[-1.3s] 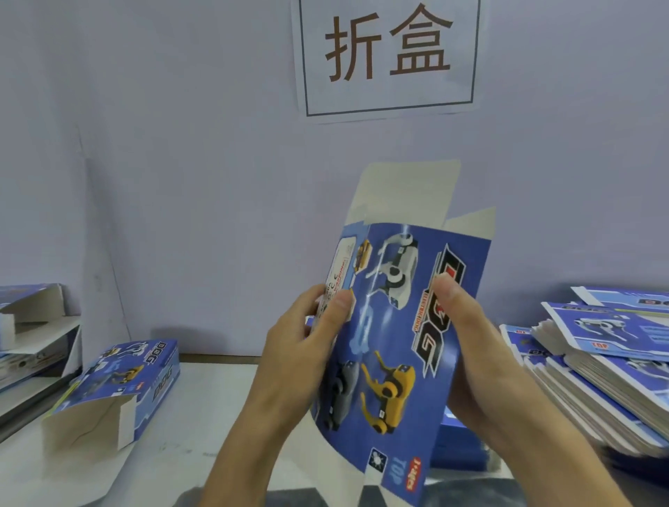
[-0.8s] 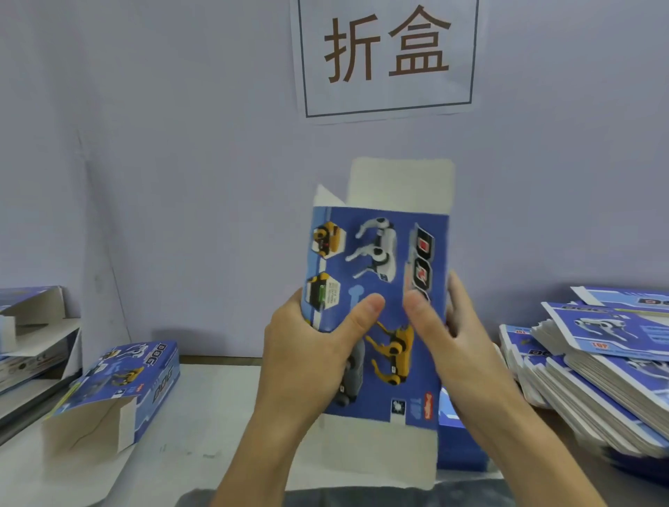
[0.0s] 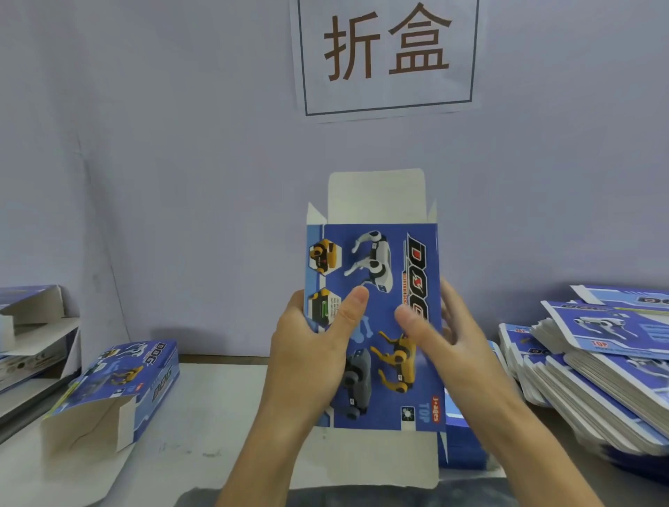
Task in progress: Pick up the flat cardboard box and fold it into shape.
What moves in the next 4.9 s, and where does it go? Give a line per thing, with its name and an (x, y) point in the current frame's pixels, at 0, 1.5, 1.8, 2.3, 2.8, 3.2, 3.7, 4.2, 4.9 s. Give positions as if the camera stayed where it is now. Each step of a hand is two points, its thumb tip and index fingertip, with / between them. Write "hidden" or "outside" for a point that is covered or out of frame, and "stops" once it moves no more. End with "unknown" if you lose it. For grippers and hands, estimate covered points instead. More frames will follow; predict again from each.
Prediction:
blue robot dog cardboard box: (374, 324) (408, 392) (395, 393) (389, 406) (388, 420) (385, 420) (389, 416) (426, 431) (436, 455)
left hand: (364, 289)/(350, 301) (341, 285)/(345, 277) (334, 294)/(342, 281) (359, 301)/(353, 322) (318, 305)/(331, 331) (320, 304)/(330, 300) (298, 290)/(322, 289) (326, 316)/(338, 318) (370, 339)/(371, 323)
right hand: (400, 308)/(423, 258) (406, 353)/(393, 317) (399, 307)/(399, 283) (402, 317)/(392, 312) (409, 311)/(404, 331) (412, 304)/(388, 316) (410, 316)/(400, 280) (474, 283)/(376, 340) (417, 340)/(404, 320)

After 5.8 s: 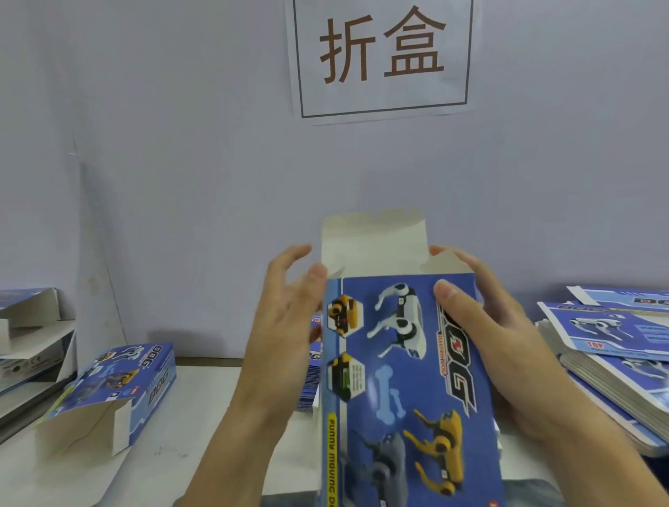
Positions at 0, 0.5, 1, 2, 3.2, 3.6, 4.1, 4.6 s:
blue robot dog cardboard box: (406, 387) (366, 394) (364, 415) (365, 410) (370, 418) stops
left hand: (320, 258)/(318, 243) (339, 276)/(325, 302) (303, 297)/(305, 265) (341, 294)/(339, 302) (342, 302)/(359, 297) (341, 302)/(360, 310) (366, 324)/(366, 298) (367, 326)/(361, 312)
right hand: (443, 284)/(435, 248) (405, 300)/(391, 279) (401, 307)/(401, 271) (407, 317)/(392, 312) (421, 328)/(400, 333) (418, 326)/(399, 319) (411, 320)/(405, 308) (409, 326)/(398, 319)

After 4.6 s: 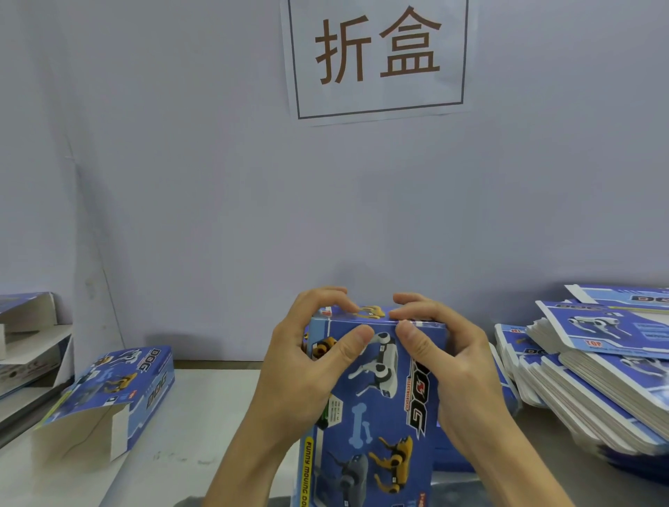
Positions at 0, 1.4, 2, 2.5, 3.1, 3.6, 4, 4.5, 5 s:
blue robot dog cardboard box: (370, 416) (399, 283) (373, 398) (382, 409) (371, 422) (374, 432) (371, 433) (387, 397) (370, 442)
left hand: (365, 328)/(359, 313) (371, 340)/(364, 339) (348, 314)/(330, 294) (354, 313)/(336, 297) (341, 322)/(325, 298) (324, 335)/(334, 323) (300, 317)/(327, 331) (306, 298)/(323, 294) (328, 350)/(333, 333)
right hand: (407, 327)/(396, 320) (427, 298)/(443, 277) (385, 339)/(402, 298) (405, 339)/(416, 281) (409, 325)/(378, 312) (400, 330)/(391, 332) (425, 321)/(394, 336) (416, 302)/(417, 283) (393, 333)/(385, 321)

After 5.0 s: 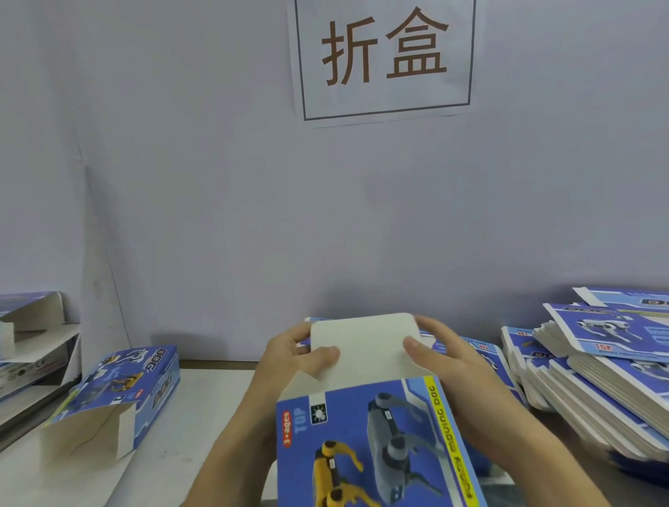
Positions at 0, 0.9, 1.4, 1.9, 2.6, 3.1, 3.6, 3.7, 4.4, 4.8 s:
blue robot dog cardboard box: (376, 444) (410, 453) (430, 372) (423, 349) hidden hidden hidden hidden hidden hidden
blue robot dog cardboard box: (483, 358) (483, 358) (483, 358) (483, 358) (483, 358) (400, 370) (405, 359) (400, 351) (375, 282) (367, 311)
left hand: (334, 351)/(339, 334) (363, 337)/(365, 322) (360, 384)/(352, 338) (328, 340)/(342, 302) (366, 417)/(358, 377) (343, 364)/(339, 354) (300, 338)/(311, 336) (282, 337)/(296, 335) (323, 294)/(324, 285) (311, 309)/(316, 304)
right hand: (400, 334)/(391, 322) (416, 342)/(411, 325) (582, 322)/(567, 305) (493, 359)/(476, 345) (383, 419)/(371, 393) (389, 415)/(384, 391) (397, 375)/(390, 375) (401, 370)/(394, 366) (497, 253)/(484, 259) (461, 270)/(460, 252)

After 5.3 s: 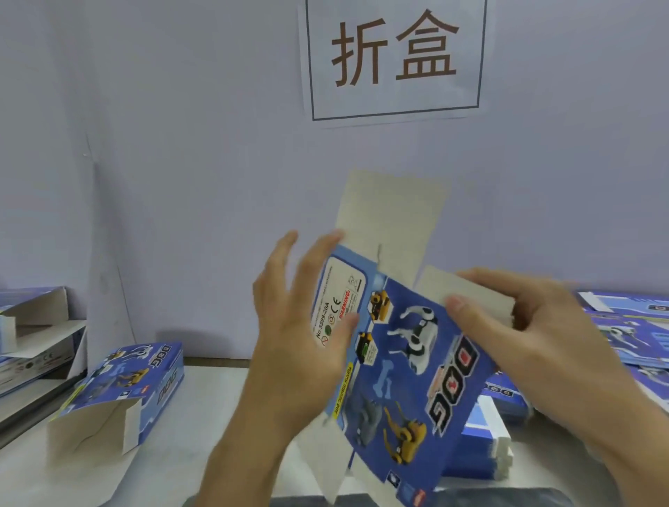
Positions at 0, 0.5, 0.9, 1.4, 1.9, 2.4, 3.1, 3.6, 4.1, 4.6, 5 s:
blue robot dog cardboard box: (402, 366) (391, 376) (389, 374) (390, 366) (405, 362) (398, 356) (379, 335) (386, 358) (390, 383) (390, 397) (394, 415)
left hand: (361, 311)/(354, 234) (361, 326)/(379, 315) (417, 409)/(364, 306) (408, 372)/(344, 301) (383, 370)/(316, 235) (398, 298)/(386, 275) (349, 273)/(334, 262) (342, 274)/(298, 235) (353, 270)/(321, 258) (370, 281)/(359, 290) (326, 299)/(344, 325)
right hand: (440, 296)/(431, 288) (441, 299)/(400, 300) (433, 292)/(399, 281) (395, 390)/(383, 266) (414, 329)/(395, 273) (441, 278)/(479, 234) (431, 298)/(436, 242) (414, 332)/(397, 301) (407, 293)/(443, 235) (401, 304)/(397, 274) (421, 308)/(409, 328)

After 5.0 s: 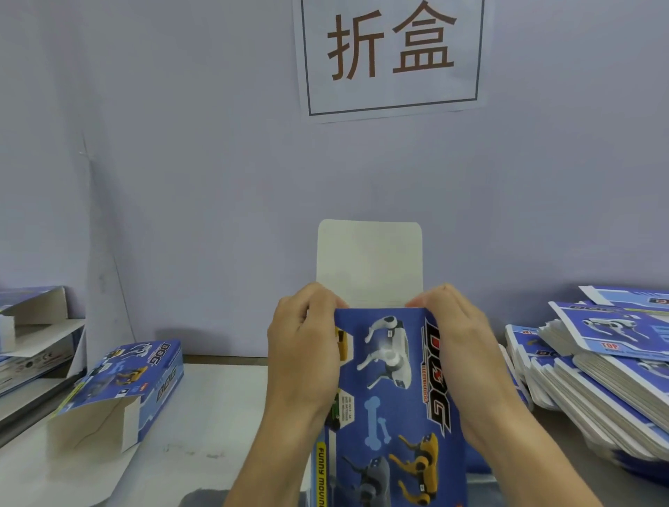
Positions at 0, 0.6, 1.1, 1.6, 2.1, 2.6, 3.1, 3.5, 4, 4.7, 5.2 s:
blue robot dog cardboard box: (389, 410) (383, 417) (418, 370) (411, 438) (418, 452) (430, 444) (410, 387) (395, 383) (390, 413) (387, 404) (387, 412)
left hand: (323, 294)/(341, 321) (296, 298)/(328, 316) (303, 270)/(319, 262) (344, 338)/(356, 321) (358, 329)/(364, 313) (362, 320)/(357, 295) (364, 293)/(360, 285) (345, 277)/(348, 277) (326, 301)/(346, 312) (348, 292)/(351, 300) (353, 299)/(368, 297)
right hand: (418, 303)/(406, 323) (441, 290)/(407, 319) (466, 271)/(440, 272) (418, 314)/(405, 322) (403, 332)/(397, 314) (422, 328)/(417, 305) (452, 297)/(439, 314) (412, 301)/(401, 292) (423, 304)/(425, 302) (415, 301)/(404, 306) (426, 316)/(412, 323)

